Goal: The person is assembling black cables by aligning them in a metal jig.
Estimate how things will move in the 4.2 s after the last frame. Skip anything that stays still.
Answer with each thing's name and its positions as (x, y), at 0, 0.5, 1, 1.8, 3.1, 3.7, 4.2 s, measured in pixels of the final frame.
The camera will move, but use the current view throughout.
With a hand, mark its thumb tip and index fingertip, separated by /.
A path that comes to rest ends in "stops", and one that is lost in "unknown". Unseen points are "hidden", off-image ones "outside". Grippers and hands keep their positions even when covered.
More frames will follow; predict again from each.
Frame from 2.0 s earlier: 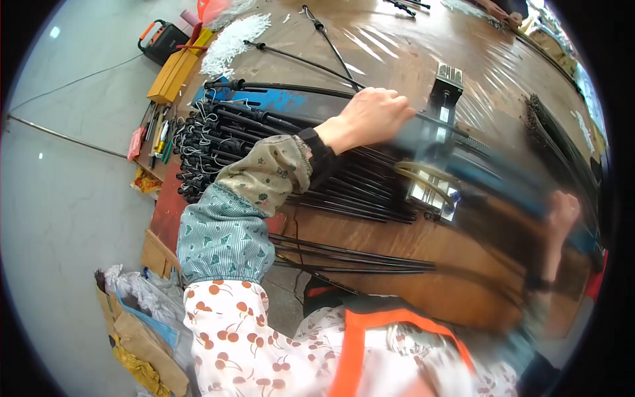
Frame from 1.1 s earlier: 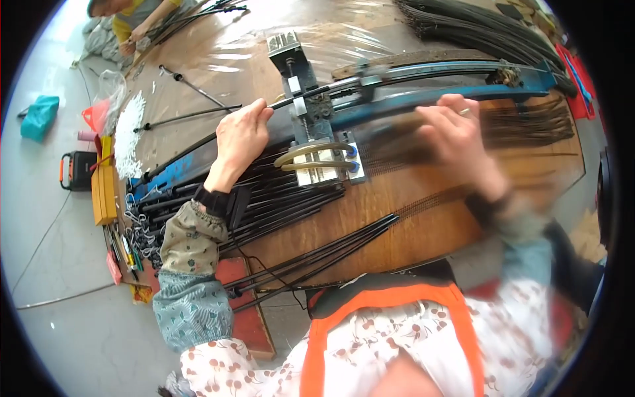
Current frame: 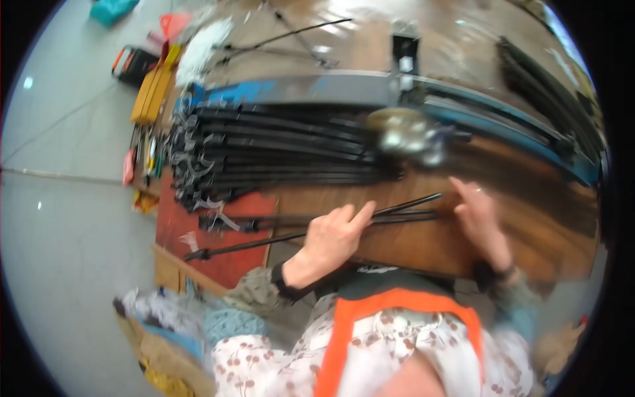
black rod with end fitting: (313, 232) (364, 110) (211, 41) (208, 112) (297, 77) (302, 76) (319, 13)
long thin coil spring: (496, 197) (504, 162) (492, 42) (415, 32) (493, 113) hidden hidden
left hand: (358, 222)/(372, 205) (388, 121)/(412, 107) (233, 24)/(229, 21) (227, 93)/(223, 83) (390, 76)/(382, 77) (381, 69)/(371, 71) (330, 110)/(327, 103)
right hand: (457, 201)/(456, 191) (505, 174)/(519, 158) (474, 85)/(470, 79) (480, 72)/(482, 71) (542, 148)/(540, 131) (486, 161)/(487, 147) (472, 202)/(471, 195)

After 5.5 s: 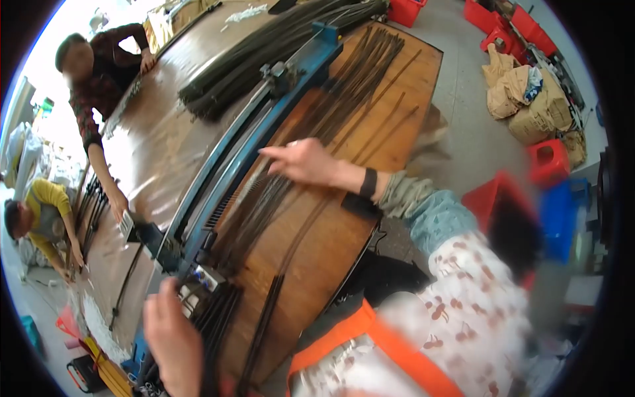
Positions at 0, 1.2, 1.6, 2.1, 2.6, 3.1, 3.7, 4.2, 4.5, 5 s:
black rod with end fitting: (169, 303) (131, 295) (94, 346) (139, 366) (142, 300) (146, 308) (146, 308) (143, 293) (112, 301) (113, 273)
long thin coil spring: (260, 174) (199, 170) (138, 223) (117, 278) (194, 175) (198, 187) (182, 207) hidden hidden hidden
left hand: (173, 304)/(169, 281) (140, 275)/(138, 249) (90, 346)/(85, 341) (129, 366)/(123, 362) (153, 270)/(150, 269) (157, 265)/(157, 269) (157, 262)/(156, 268) (154, 263)/(153, 268) (126, 291)/(118, 285) (245, 333)/(236, 314)
right hand: (272, 171)/(262, 150) (210, 188)/(191, 162) (187, 188)/(182, 184) (156, 265)/(157, 258) (250, 88)/(253, 87) (258, 92)/(258, 88) (250, 182)/(234, 180) (226, 220)/(214, 216) (301, 258)/(295, 259) (284, 233)/(280, 226)

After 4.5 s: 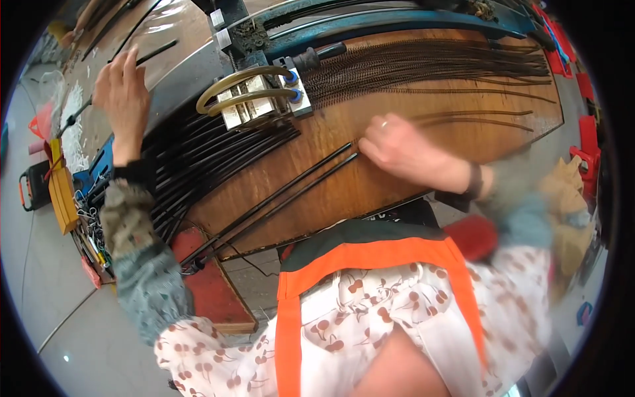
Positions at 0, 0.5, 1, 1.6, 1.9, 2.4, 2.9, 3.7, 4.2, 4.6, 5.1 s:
black rod with end fitting: (109, 83) (132, 51) (132, 51) (132, 51) (132, 51) (132, 51) hidden hidden hidden hidden hidden
black rod with end fitting: (263, 203) (245, 188) (215, 147) (63, 152) (99, 184) (103, 180) (144, 99) (153, 99) (154, 87) (136, 43) (136, 43)
black rod with end fitting: (271, 213) (271, 213) (271, 213) (271, 213) (271, 213) (271, 213) (271, 213) (271, 213) (271, 213) (271, 213) (245, 179)
long thin coil spring: (437, 116) (433, 113) (425, 87) outside hidden outside (342, 3) (313, 3) hidden hidden hidden
long thin coil spring: (446, 122) (446, 122) (446, 122) (446, 122) (446, 122) (446, 122) (446, 122) (446, 122) (446, 122) (445, 119) (445, 104)
left hand: (141, 67)/(138, 55) (268, 189)/(278, 161) (244, 152)/(252, 130) (48, 163)/(42, 150) (85, 193)/(79, 183) (97, 160)/(92, 153) (214, 47)/(205, 53) (213, 47)/(205, 53) (214, 45)/(207, 50) (247, 149)/(228, 120) (274, 178)/(285, 155)
right hand: (379, 151)/(377, 148) (395, 117)/(395, 108) (392, 102)/(394, 80) outside (206, 19)/(207, 19) outside (451, 3)/outside (397, 53)/(388, 31) (353, 65)/(348, 51) (370, 141)/(358, 132) (382, 122)/(379, 122)

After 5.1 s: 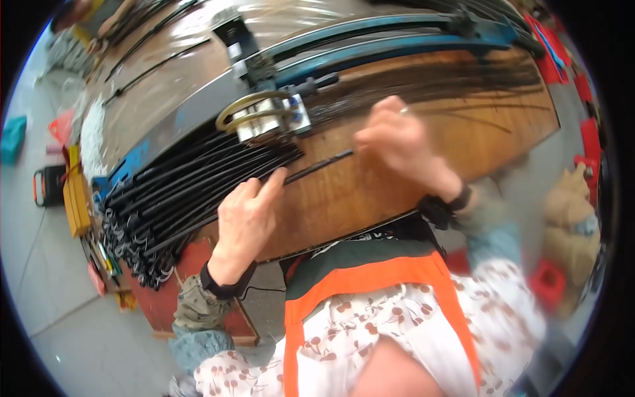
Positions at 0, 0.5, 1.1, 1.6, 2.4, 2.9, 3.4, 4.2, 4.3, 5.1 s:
black rod with end fitting: (248, 197) (143, 163) (114, 194) (127, 178) (169, 120) (168, 126) (179, 97) hidden hidden hidden
black rod with end fitting: hidden hidden hidden hidden hidden hidden hidden (227, 196) (227, 198) (275, 221)
long thin coil spring: (432, 119) (358, 65) (110, 26) (235, 30) (328, 40) hidden hidden hidden hidden hidden
long thin coil spring: hidden hidden hidden hidden hidden hidden hidden (385, 116) (388, 117) (402, 131)
left hand: (272, 193)/(282, 172) (159, 153)/(154, 139) (107, 190)/(103, 184) (133, 154)/(129, 144) (232, 77)/(224, 84) (221, 84)/(214, 92) (220, 70)/(213, 73) (261, 191)/(256, 183) (262, 192)/(257, 184) (299, 211)/(300, 202)
right hand: (368, 139)/(365, 138) (395, 77)/(391, 62) (225, 65)/(227, 60) (371, 23)/(369, 21) (433, 28)/(428, 21) (361, 90)/(354, 73) (352, 115)/(349, 74) (346, 135)/(345, 132) (345, 134)/(345, 133) (354, 176)/(350, 166)

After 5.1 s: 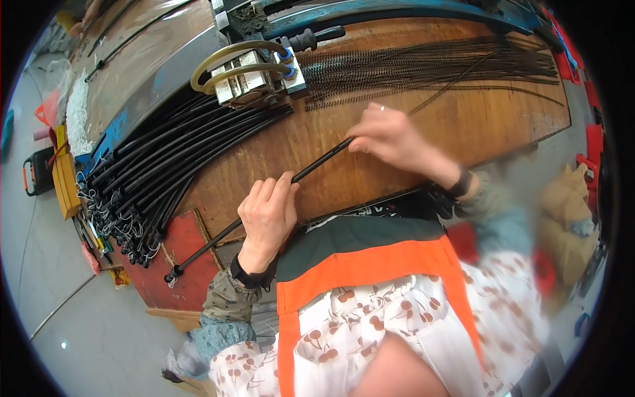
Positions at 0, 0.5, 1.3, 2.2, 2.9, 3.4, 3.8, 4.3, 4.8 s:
black rod with end fitting: hidden (204, 161) (245, 203) (271, 196) stops
black rod with end fitting: hidden hidden hidden (244, 182) (269, 193) stops
black rod with end fitting: hidden hidden hidden (203, 160) (190, 170) (232, 189) (239, 188) (247, 189) (246, 191)
long thin coil spring: (432, 99) (447, 98) stops
long thin coil spring: (397, 91) (405, 91) (409, 88) (434, 102) stops
long thin coil spring: hidden hidden hidden (411, 94) (426, 98) stops
long thin coil spring: hidden hidden hidden hidden (401, 83) (411, 82) (409, 88) (413, 100) (414, 102)
left hand: (291, 184)/(291, 173) (256, 153)/(247, 142) (285, 183)/(283, 174) (282, 167)/(282, 161) (228, 156)/(221, 148) (271, 165)/(267, 155) (278, 166)/(276, 153) (282, 171)/(280, 157) (282, 175)/(280, 161)
right hand: (356, 145)/(351, 132) (358, 115)/(344, 103) (348, 147)/(336, 134) (341, 140)/(336, 128) (346, 106)/(336, 101) (341, 99)/(337, 94) (353, 113)/(342, 109) (350, 126)/(356, 122) (352, 130)/(359, 126)

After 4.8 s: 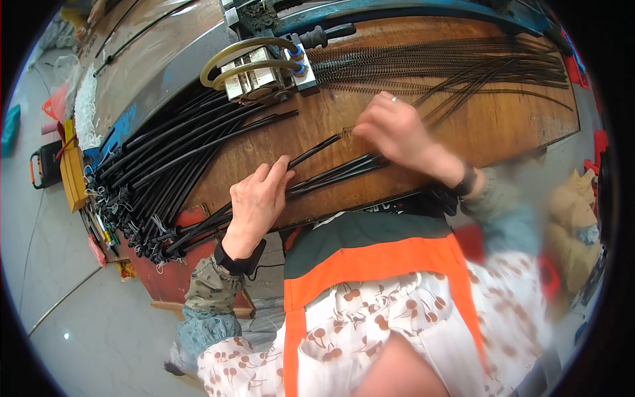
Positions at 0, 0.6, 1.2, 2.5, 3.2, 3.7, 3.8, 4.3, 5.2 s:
black rod with end fitting: (208, 145) (209, 153) (254, 175) (245, 189) (245, 189) hidden hidden hidden hidden
black rod with end fitting: hidden hidden (228, 167) (229, 171) (247, 173) stops
black rod with end fitting: hidden hidden (223, 155) (223, 155) (219, 163) (233, 170) (235, 168) (248, 162) (248, 162)
black rod with end fitting: hidden hidden hidden hidden hidden hidden hidden (217, 139) (233, 164)
long thin coil spring: hidden hidden (428, 87) (413, 91) hidden hidden hidden hidden hidden
long thin coil spring: hidden hidden hidden hidden (409, 116) (412, 110) (415, 109) (433, 101) (433, 101)
long thin coil spring: hidden hidden hidden hidden (415, 86) (415, 86) (415, 86) (427, 87) (415, 101)
left hand: (289, 173)/(287, 158) (254, 138)/(247, 132) (292, 164)/(290, 147) (301, 151)/(298, 147) (268, 135)/(259, 129) (275, 157)/(266, 154) (276, 157)/(269, 154) (266, 130)/(262, 119) (264, 152)/(262, 144)
right hand: (360, 128)/(367, 125) (355, 126)/(359, 123) (347, 143)/(346, 124) (345, 119)/(333, 106) (355, 126)/(348, 116) (337, 133)/(333, 120) (339, 134)/(335, 120) (365, 89)/(362, 83) (337, 133)/(337, 116)

